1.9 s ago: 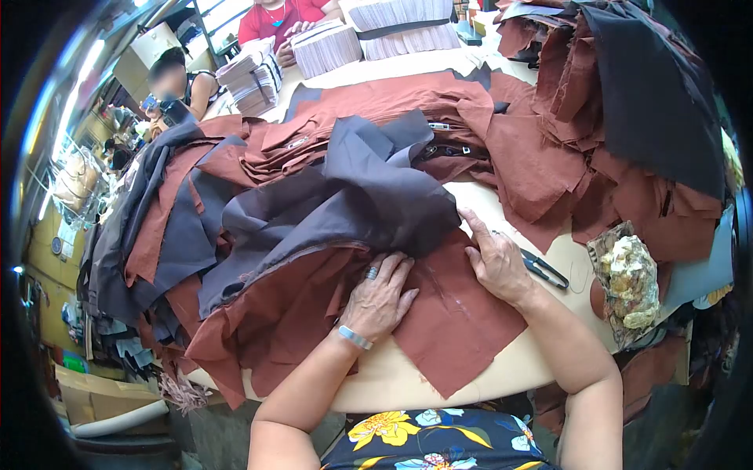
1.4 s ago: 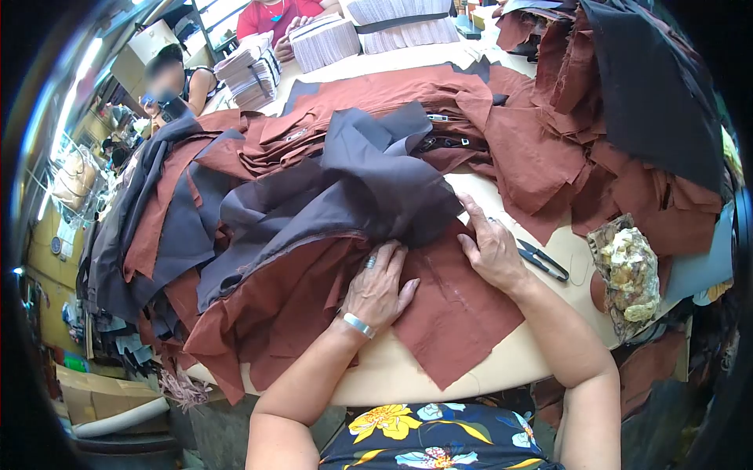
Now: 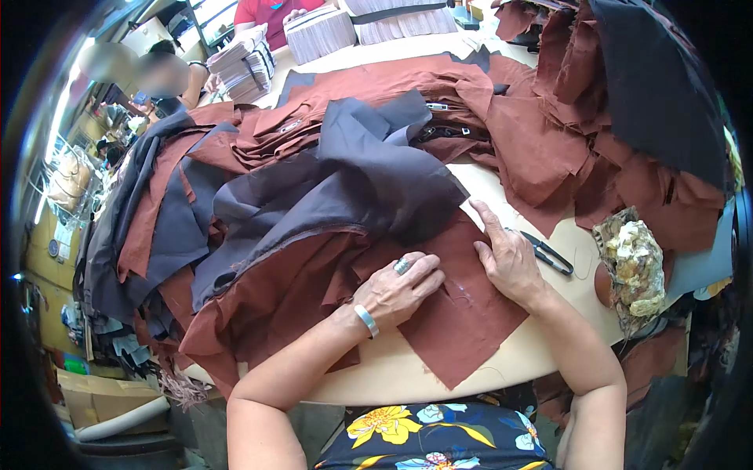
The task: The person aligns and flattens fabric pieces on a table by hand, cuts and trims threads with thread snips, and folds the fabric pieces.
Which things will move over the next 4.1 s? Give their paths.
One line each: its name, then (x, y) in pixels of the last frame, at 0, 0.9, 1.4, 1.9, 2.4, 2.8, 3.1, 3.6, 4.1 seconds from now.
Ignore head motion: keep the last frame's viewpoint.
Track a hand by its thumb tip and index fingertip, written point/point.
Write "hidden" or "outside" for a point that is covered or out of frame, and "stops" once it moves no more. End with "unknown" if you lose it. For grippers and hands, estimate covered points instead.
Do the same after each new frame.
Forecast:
rust-brown fabric piece with navy lining: (341, 240) (370, 243) (375, 245) (375, 253) (379, 253) (380, 256) (384, 255) (358, 240) (364, 249)
left hand: (422, 293)/(442, 276) (411, 300)/(443, 277) (418, 308)/(459, 294) (405, 300)/(433, 284) (409, 301)/(439, 280) (413, 311)/(451, 290) (411, 312)/(449, 294) (402, 254)/(416, 234) (403, 294)/(423, 281)
right hand: (481, 247)/(477, 196) (482, 243)/(468, 201) (481, 243)/(467, 203) (486, 260)/(466, 217) (479, 242)/(468, 194) (469, 258)/(468, 198) (480, 317)/(455, 250) (467, 238)/(467, 193) (464, 235)/(461, 186)

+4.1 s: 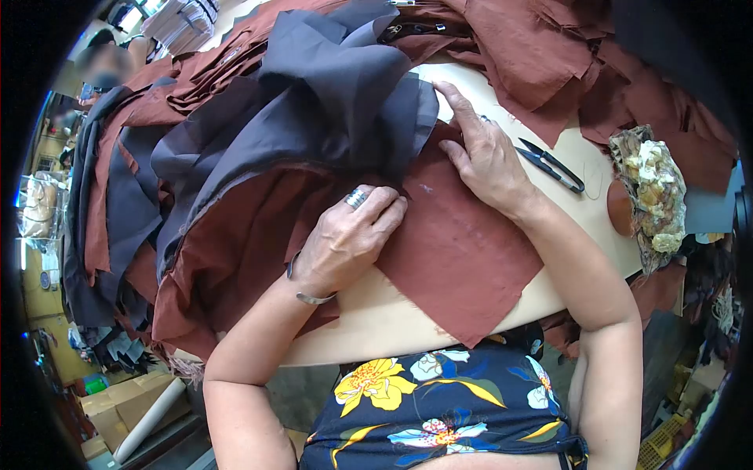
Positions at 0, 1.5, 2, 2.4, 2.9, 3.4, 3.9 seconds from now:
rust-brown fabric piece with navy lining: (324, 174) (290, 155) (290, 147) (290, 145) (288, 147) (296, 203) (297, 204)
left hand: (380, 223)/(404, 204) (360, 150)/(353, 148) (362, 149)/(353, 143) (369, 156)/(354, 137) (358, 167)/(372, 148) (393, 293)/(392, 214) (369, 215)/(373, 227)
right hand: (451, 144)/(441, 82) (432, 220)/(409, 203) (403, 205)/(381, 183) (515, 297)/(492, 270) (501, 291)/(474, 284) (489, 17)/outside (456, 30)/outside

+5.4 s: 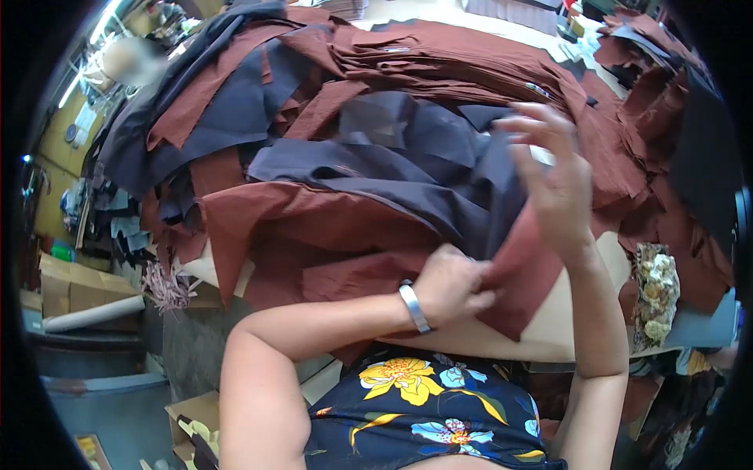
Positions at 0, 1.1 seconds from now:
rust-brown fabric piece with navy lining: (388, 211) (421, 175)
left hand: (493, 296)/(487, 283) (254, 134)/(272, 124)
right hand: (511, 147)/(521, 105) (582, 268)/(602, 232)

